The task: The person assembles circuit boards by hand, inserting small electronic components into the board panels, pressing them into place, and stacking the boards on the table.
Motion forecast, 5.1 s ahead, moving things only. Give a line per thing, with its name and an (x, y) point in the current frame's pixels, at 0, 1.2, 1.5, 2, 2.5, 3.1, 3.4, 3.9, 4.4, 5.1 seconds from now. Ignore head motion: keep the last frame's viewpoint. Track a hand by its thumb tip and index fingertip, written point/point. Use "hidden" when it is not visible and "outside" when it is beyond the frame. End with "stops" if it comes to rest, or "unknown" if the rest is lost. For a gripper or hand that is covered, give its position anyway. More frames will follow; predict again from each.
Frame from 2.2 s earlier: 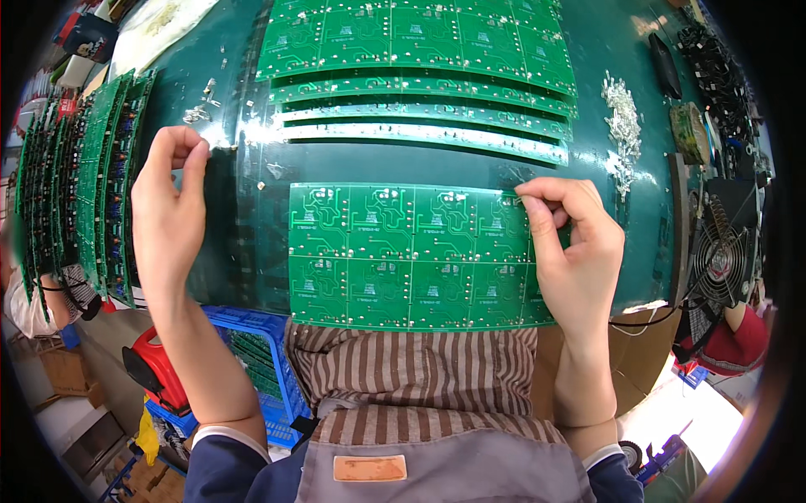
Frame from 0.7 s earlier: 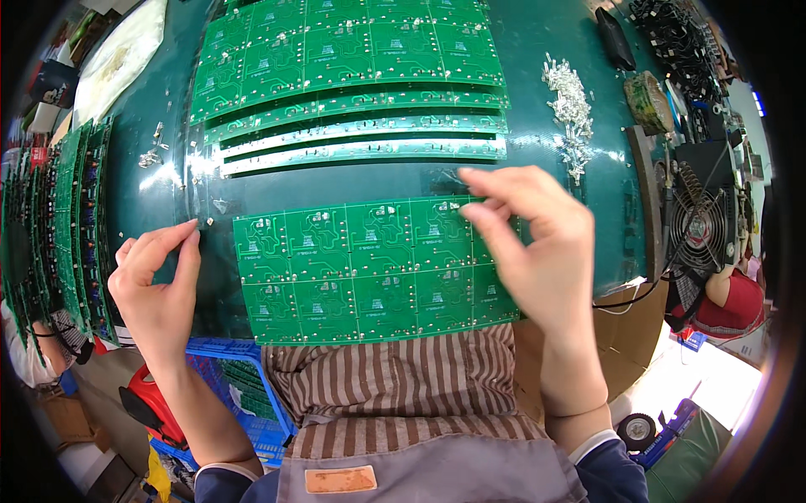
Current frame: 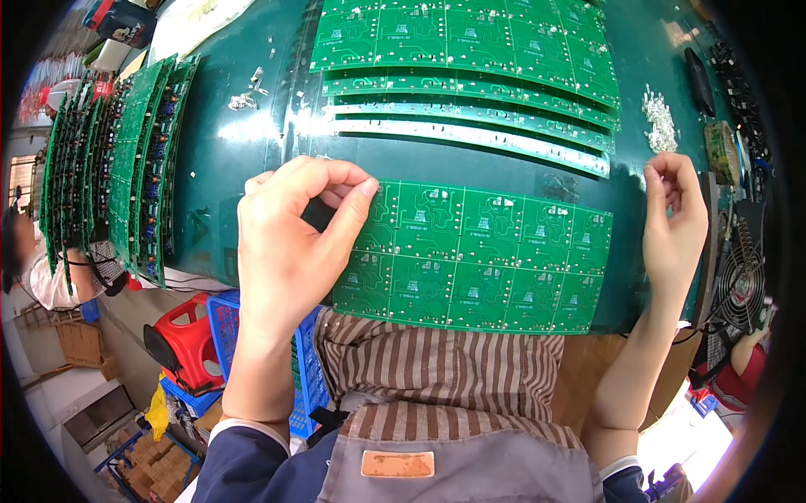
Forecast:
left hand: (361, 188)/(353, 182) (369, 186)/(360, 184) (373, 185)/(364, 186) (384, 176)/(376, 175) (385, 181)/(381, 179) (362, 191)/(361, 177) (257, 108)/(254, 93) (265, 87)/(251, 89) (272, 90)/(259, 91) (426, 217)/(434, 194)
right hand: (648, 174)/(650, 165) (585, 227)/(590, 220) (587, 227)/(592, 222) (593, 224)/(598, 220) (602, 212)/(602, 205) (605, 209)/(603, 203) (624, 230)/(620, 223) (610, 215)/(610, 208) (609, 214)/(611, 207) (607, 221)/(613, 207)

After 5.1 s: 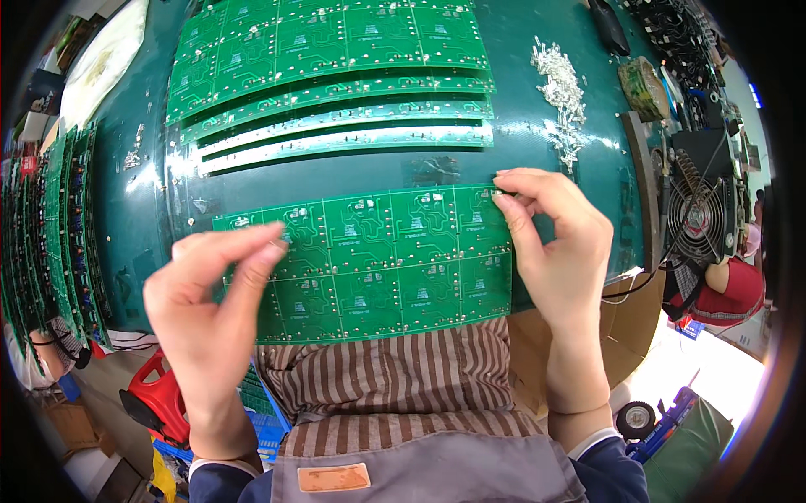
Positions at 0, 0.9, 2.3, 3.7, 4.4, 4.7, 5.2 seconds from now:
left hand: (273, 252)/(273, 227) (298, 301)/(302, 297) (290, 305)/(291, 304) (287, 312)/(289, 312) (109, 209)/(105, 201) (119, 199)/(115, 196) (163, 266)/(160, 248)
right hand: (507, 201)/(509, 184) (573, 152)/(577, 146) (586, 147)/(585, 133) (387, 295)/(383, 293) (380, 322)/(372, 325) (372, 306)/(365, 310) (373, 306)/(365, 308)

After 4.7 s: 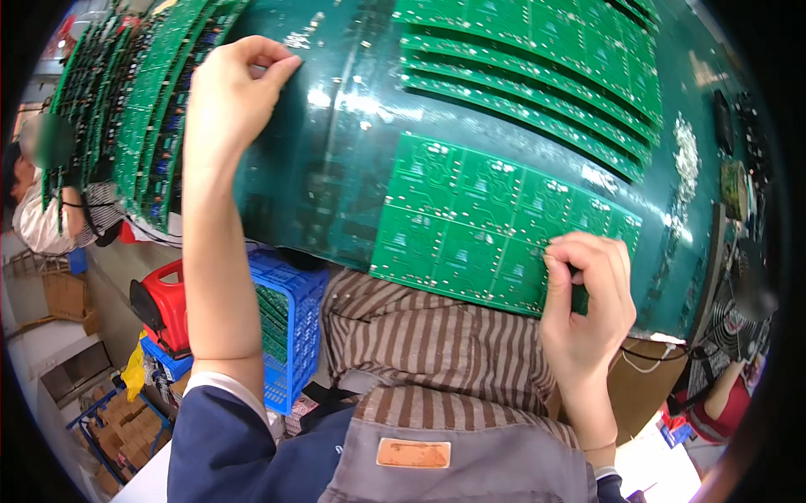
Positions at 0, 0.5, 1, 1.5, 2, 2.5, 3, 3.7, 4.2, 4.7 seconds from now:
left hand: (290, 62)/(280, 60) (365, 137)/(367, 119) (442, 233)/(457, 227) (431, 224)/(433, 216) (416, 219)/(418, 214) (413, 216)/(419, 213) (422, 220)/(433, 216) (396, 200)/(412, 183) (325, 38)/(322, 28) (373, 38)/(374, 26)
right hand: (556, 256)/(561, 253) (551, 258)/(557, 253) (663, 218)/(667, 215) (675, 206)/(677, 204) (683, 213)/(683, 205) (686, 226)/(685, 218) (682, 226)/(684, 215) (660, 278)/(662, 272) (628, 264)/(635, 261) (630, 265)/(639, 264)

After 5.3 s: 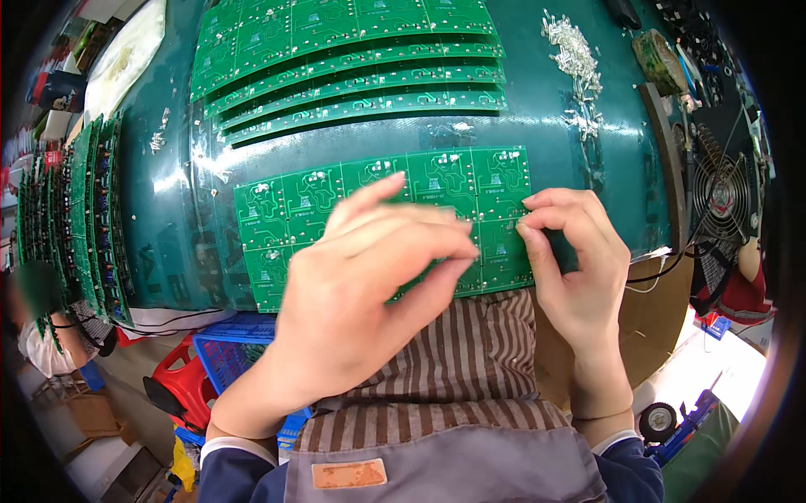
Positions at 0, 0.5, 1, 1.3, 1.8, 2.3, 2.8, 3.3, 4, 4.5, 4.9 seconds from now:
green circuit board panel: (384, 231) (384, 231) (384, 231) (384, 231) (384, 231) (384, 231) (384, 231) (398, 236) outside outside outside
left hand: (442, 264)/(461, 257) (457, 224)/(462, 216) (465, 220)/(465, 216) (466, 212)/(455, 215) (469, 216)/(470, 212) (471, 221)/(477, 217) (477, 225)/(487, 220) (444, 256)/(460, 238) (94, 262)/(66, 244) (86, 256)/(69, 239) (83, 259)/(48, 239)
right hand: (529, 225)/(538, 219) (549, 214)/(557, 201) (556, 218)/(559, 206) unknown

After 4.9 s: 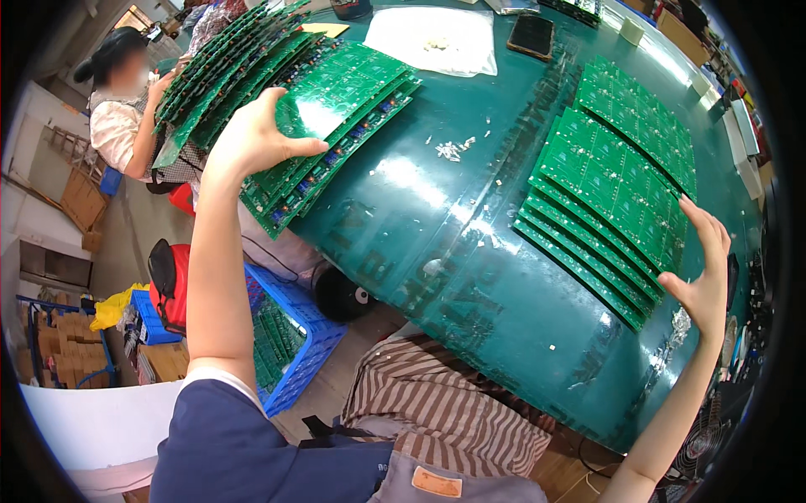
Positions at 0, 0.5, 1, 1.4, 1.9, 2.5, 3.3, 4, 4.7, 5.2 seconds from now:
green circuit board panel: (321, 107) (513, 240) (552, 343) stops
left hand: (317, 148)/(279, 85) (435, 288)/(482, 173) (515, 371)/(572, 312) (493, 173)/(484, 165) (476, 148)/(467, 141) (481, 171)/(479, 164) (497, 209)/(498, 197) (551, 290)/(559, 287) (556, 286)/(563, 285) (553, 288)/(568, 279)
right hand: (656, 280)/(687, 206) (673, 369)/(683, 354) (654, 336)/(658, 335) (663, 349)/(666, 349) (645, 335)/(649, 332) (588, 309)/(592, 306) (586, 310)/(586, 305) (584, 311)/(586, 306) (657, 330)/(659, 326) (652, 332)/(654, 331)

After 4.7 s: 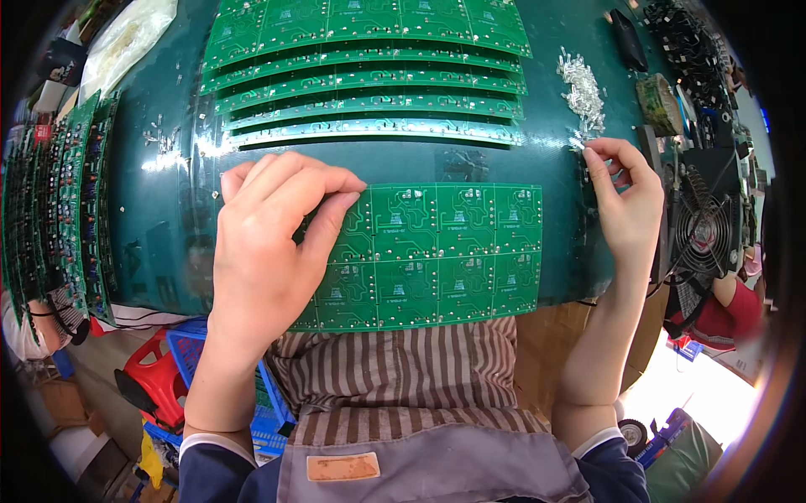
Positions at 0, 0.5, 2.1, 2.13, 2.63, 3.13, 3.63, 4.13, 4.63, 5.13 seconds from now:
left hand: (338, 196)/(342, 189) (328, 204)/(339, 177) (336, 198)/(355, 183) (333, 199)/(350, 184) (230, 205)/(232, 180) (128, 180)/(127, 169) (152, 161)/(149, 161) (144, 162)/(145, 146) (266, 215)/(263, 203) (262, 202)/(250, 203)
right hand: (593, 152)/(593, 145) (585, 164)/(588, 161) (512, 165)/(510, 156) (509, 169)/(509, 159) (489, 187)/(496, 181) (508, 206)/(514, 203) (482, 189)/(489, 183) (486, 193)/(492, 184) (590, 145)/(595, 138) (618, 153)/(617, 155)

